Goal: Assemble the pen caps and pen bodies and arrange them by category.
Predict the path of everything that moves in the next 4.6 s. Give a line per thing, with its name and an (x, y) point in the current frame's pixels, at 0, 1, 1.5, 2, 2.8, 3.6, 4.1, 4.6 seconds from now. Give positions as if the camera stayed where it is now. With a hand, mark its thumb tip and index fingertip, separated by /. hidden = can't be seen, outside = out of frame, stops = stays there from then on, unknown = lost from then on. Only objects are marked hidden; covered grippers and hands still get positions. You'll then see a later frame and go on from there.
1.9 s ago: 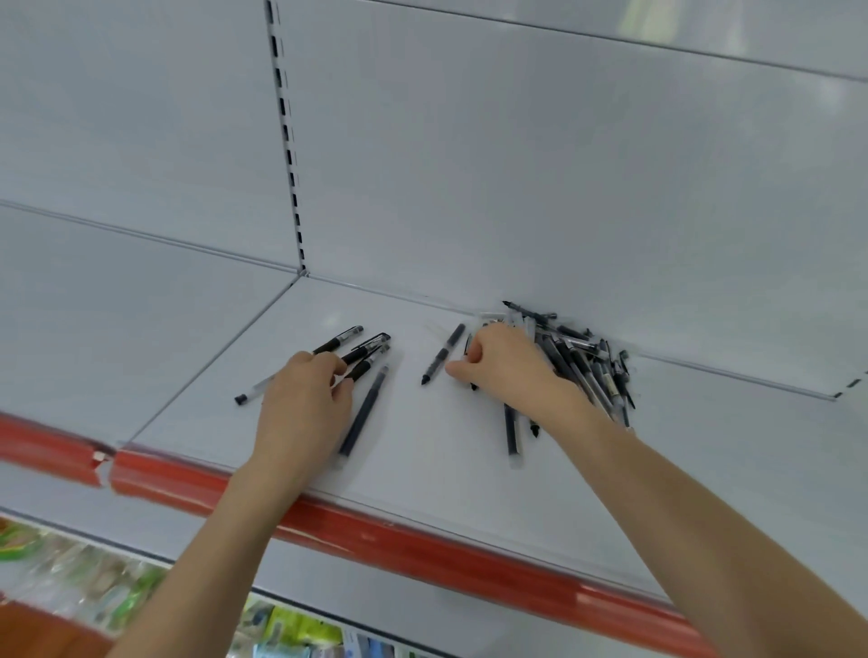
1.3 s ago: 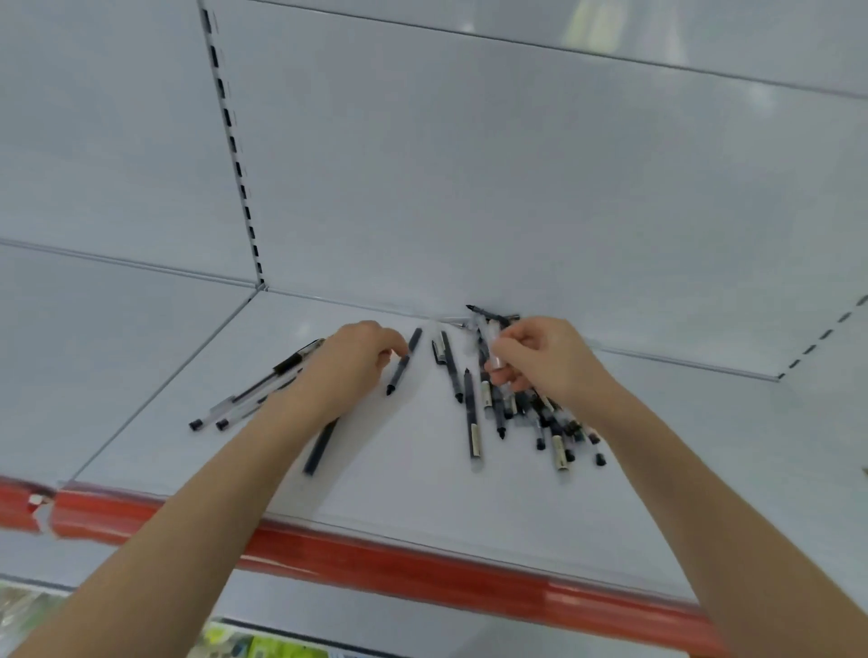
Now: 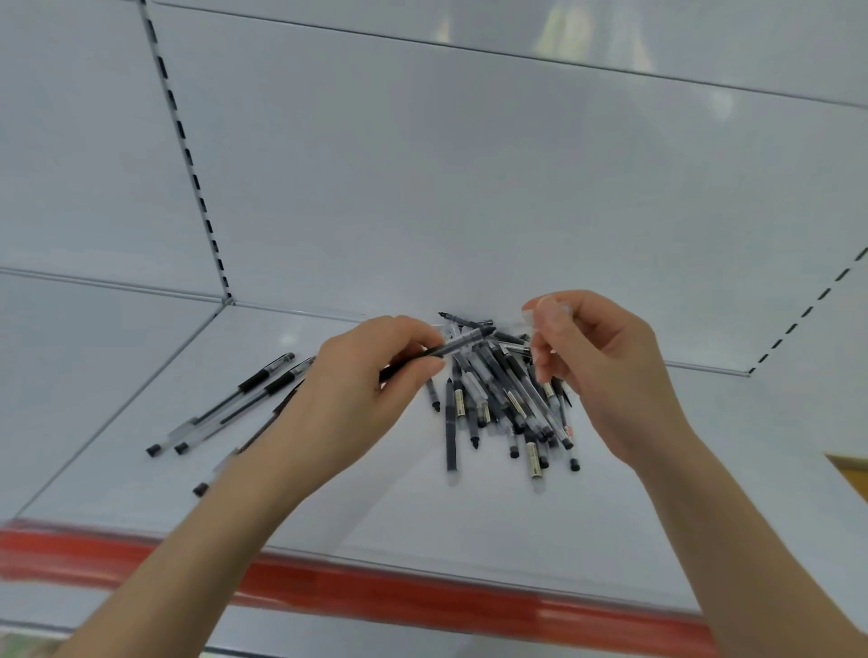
dark gray rollerball pen: (427, 355) (233, 414) (235, 429) (237, 445) stops
dark gray rollerball pen: (450, 425) (450, 425) (450, 425) (450, 425) (433, 404) (462, 382) (462, 391) (340, 411)
dark gray rollerball pen: hidden hidden hidden hidden (470, 391) (470, 391) (470, 391) (455, 379)
frosted pen cap: (522, 320) (279, 383) hidden hidden hidden hidden hidden hidden
frosted pen cap: hidden hidden hidden hidden (530, 357) (552, 335) (510, 367) (372, 381)
left hand: (440, 357)/(454, 356) (248, 403)/(249, 405) (272, 385)/(263, 384) (451, 404)/(425, 407) (414, 415)/(404, 414) (440, 393)/(445, 393) (447, 397)/(468, 409) (339, 400)/(341, 414)
right hand: (543, 306)/(517, 320) (363, 337)/(362, 342) (359, 365)/(362, 373) (504, 340)/(508, 339) (525, 359)/(525, 331) (550, 326)/(540, 320) (513, 360)/(509, 354) (450, 379)/(459, 387)

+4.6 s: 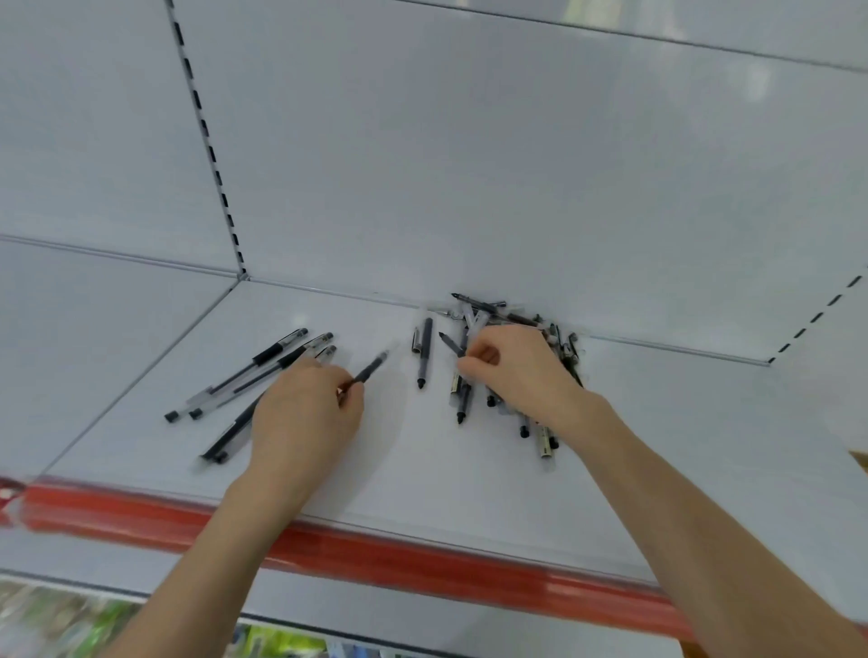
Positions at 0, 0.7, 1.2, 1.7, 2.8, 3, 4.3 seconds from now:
dark gray rollerball pen: (351, 384) (330, 407) (330, 407) (330, 407) (330, 407) (330, 407) hidden
dark gray rollerball pen: (465, 357) (480, 333) (529, 377) (522, 382) (365, 436) stops
dark gray rollerball pen: (425, 353) hidden hidden hidden (420, 358) (417, 366) (450, 360)
frosted pen cap: (382, 357) hidden hidden (351, 368) (351, 368) (351, 368) hidden
frosted pen cap: hidden hidden (458, 320) (478, 333) (389, 385) (389, 385) hidden
left hand: (350, 374)/(352, 388) (472, 331)/(477, 335) (447, 290)/(449, 292) (476, 316)/(476, 308) (349, 340)/(343, 331) (341, 339)/(339, 335) (442, 329)/(441, 325)
right hand: (461, 358)/(469, 366) (458, 356)/(462, 356) (517, 394)/(520, 374) (506, 386)/(500, 401) (431, 347)/(416, 342) (424, 362)/(412, 354) (577, 373)/(578, 374)

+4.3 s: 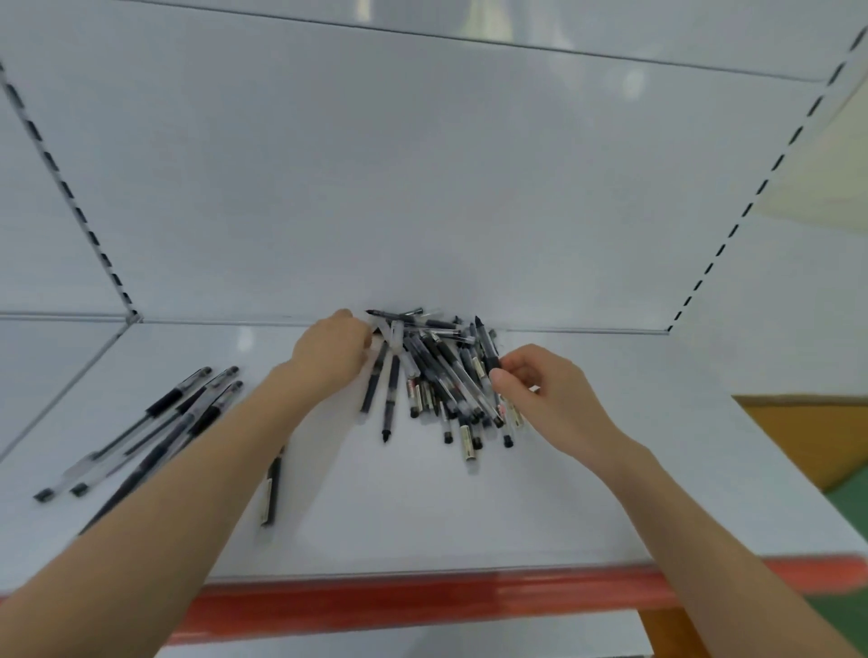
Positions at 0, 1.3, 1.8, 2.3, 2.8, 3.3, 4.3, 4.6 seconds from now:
dark gray rollerball pen: (494, 362) (432, 370) (413, 397) (385, 423) (287, 489) stops
dark gray rollerball pen: (391, 399) (391, 399) (391, 399) (391, 399) (391, 399) (391, 401) (501, 361) (504, 362)
frosted pen cap: hidden (348, 304) (322, 322) (328, 359) (283, 434) stops
left hand: (360, 344)/(361, 340) (349, 316)/(367, 300) (336, 324)/(346, 288) (336, 340)/(341, 322) (291, 369)/(285, 359) (289, 379)/(272, 372) (377, 332)/(365, 346) (385, 329)/(382, 338)
right hand: (491, 370)/(492, 371) (427, 362)/(425, 385) (407, 388)/(398, 410) (372, 414)/(377, 444) (389, 383)/(397, 398) (395, 402)/(415, 406) (490, 361)/(487, 357) (491, 365)/(489, 377)

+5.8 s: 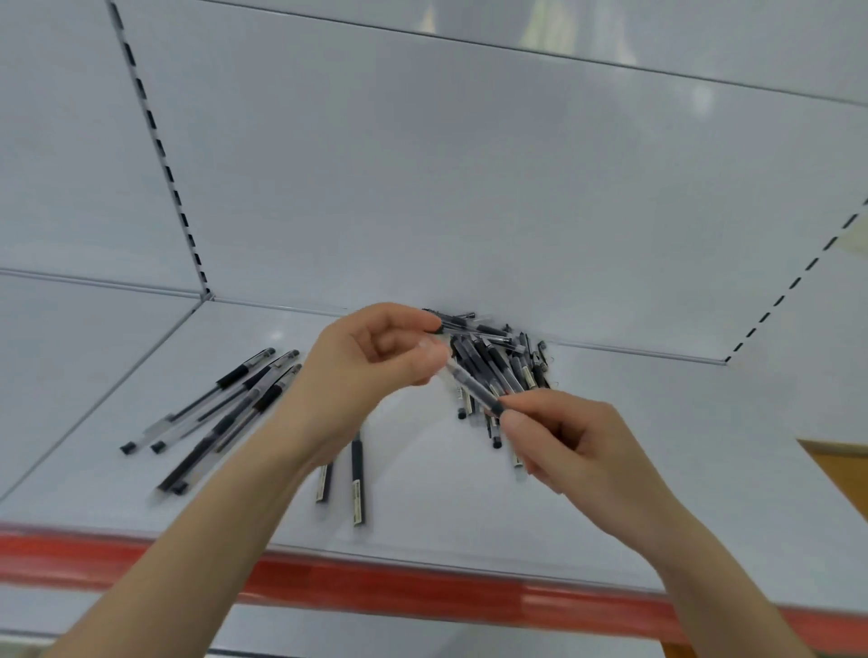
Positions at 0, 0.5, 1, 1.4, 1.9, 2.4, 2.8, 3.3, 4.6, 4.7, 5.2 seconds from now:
dark gray rollerball pen: (417, 378) (417, 378) (417, 378) (370, 355) (415, 330) (440, 350) (438, 363) (435, 369) (439, 370) (442, 373) (432, 412)
dark gray rollerball pen: (509, 415) (436, 416) (276, 453) stops
frosted pen cap: (452, 365) (393, 377) hidden hidden hidden hidden hidden hidden hidden hidden hidden
frosted pen cap: hidden hidden hidden hidden (518, 304) (525, 313) (511, 331) (509, 334) (520, 334) (514, 343) (485, 383)
left hand: (447, 353)/(447, 331) (382, 349)/(390, 345) (320, 354)/(316, 343) (391, 366)/(366, 361) (402, 355)/(411, 350) (430, 368)/(440, 371) (427, 379)/(439, 384) (425, 383)/(436, 390) (431, 384)/(442, 386) (432, 387)/(445, 391) (423, 417)/(433, 429)
right hand: (493, 416)/(493, 441) (423, 414)/(421, 444) (432, 334)/(446, 348) (434, 352)/(442, 350) (524, 299)/(503, 306) (527, 296)/(518, 315) (522, 305)/(508, 325) (517, 310)/(507, 330) (506, 332)/(498, 333) (499, 342)/(491, 340) (471, 383)/(470, 379)

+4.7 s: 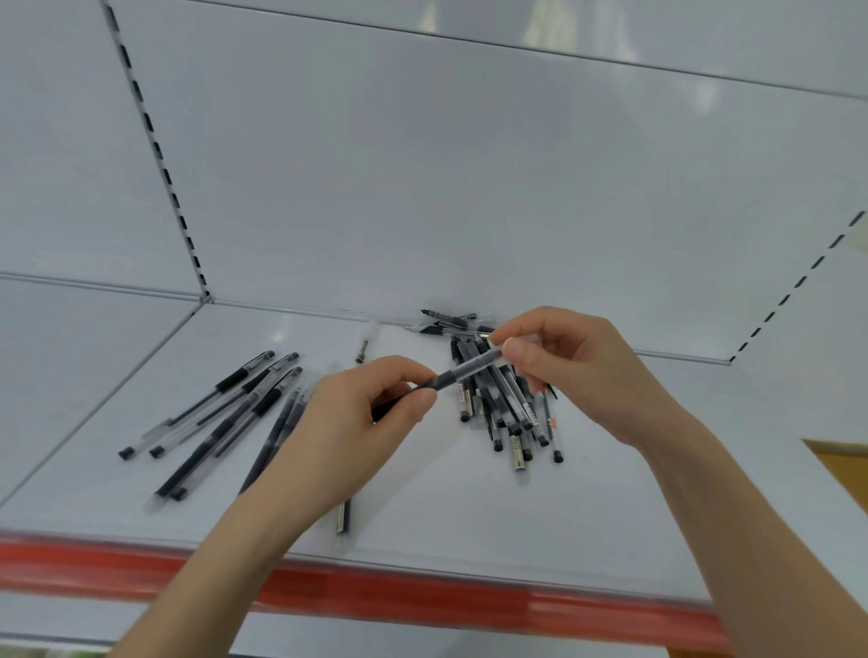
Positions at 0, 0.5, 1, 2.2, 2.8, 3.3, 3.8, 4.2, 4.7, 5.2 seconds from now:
dark gray rollerball pen: (441, 380) (432, 415) (367, 437) (363, 449) stops
clear pen with black grip: hidden hidden hidden (531, 282) (536, 332) (532, 375) (530, 358) (505, 370) (487, 373) (307, 415)
clear pen cap with black clip: (364, 347) (364, 347) (364, 347) (421, 306) (446, 311) (445, 423) stops
clear pen cap with black clip: hidden hidden hidden hidden hidden (458, 371) (441, 329) (425, 332) (437, 314) (391, 339)
frosted pen cap: (515, 346) (486, 386) (399, 403) (393, 407) stops
left hand: (432, 391)/(445, 395) (423, 421)/(434, 433) (376, 413)/(365, 411) (406, 309)/(419, 313) (430, 312)/(450, 305) (434, 369)/(440, 376) (434, 322)/(444, 328) (419, 310)/(423, 312) (437, 297)/(451, 292) (356, 320)/(351, 320)
right hand: (500, 345)/(492, 343) (471, 386)/(471, 383) (469, 321)/(472, 324) (526, 296)/(525, 298) (530, 343)/(533, 359) (526, 375)/(525, 391) (527, 365)/(525, 380) (506, 378)/(505, 394) (480, 374)/(486, 402) (471, 392)/(477, 409)

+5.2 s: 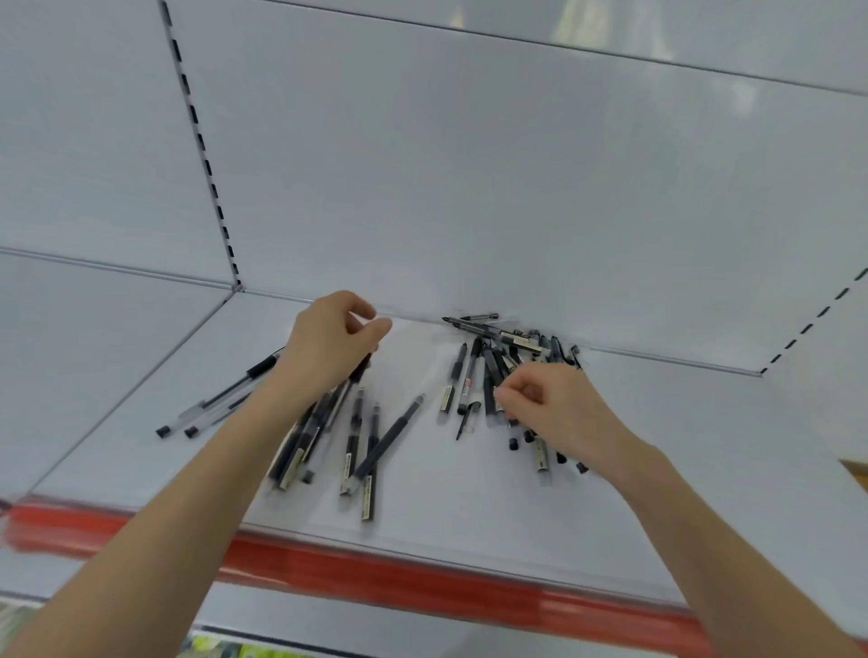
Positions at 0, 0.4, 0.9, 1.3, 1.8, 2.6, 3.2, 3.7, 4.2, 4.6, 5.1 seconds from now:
clear pen with black grip and red label: (469, 377) (469, 377) (469, 377) (468, 377) (470, 358) (443, 352) (344, 408) (338, 426) (332, 443) hidden hidden
dark gray rollerball pen: (453, 379) (453, 379) (453, 379) (453, 379) (453, 379) (453, 379) (453, 379) (494, 344) (573, 372) (518, 371) (531, 351)
clear pen cap with black clip: (465, 419) (465, 419) (504, 410) (554, 397) (575, 264) (500, 295) (380, 358) hidden hidden hidden hidden
clear pen cap with black clip: (418, 334) (386, 349) (353, 365) (353, 365) hidden hidden hidden hidden hidden hidden hidden
frosted pen cap: hidden hidden hidden hidden hidden hidden hidden hidden (437, 325) (456, 311) (463, 310)
left hand: (385, 314)/(379, 313) (370, 335)/(357, 334) (463, 343)/(463, 349) (475, 348)/(465, 354) (484, 327)/(486, 339) (461, 331)/(460, 338) (357, 373)/(349, 385) (416, 350)/(403, 350) (438, 333)/(441, 320) (453, 291)/(454, 283) (459, 305)/(479, 288)
right hand: (496, 390)/(501, 407) (460, 414)/(472, 400) (507, 426)/(489, 395) (544, 399)/(539, 388) (591, 252)/(599, 236) (508, 284)/(510, 272) (450, 369)/(466, 391) (490, 347)/(494, 361) (558, 390)/(561, 370) (504, 373)/(509, 393) (520, 355)/(521, 371)

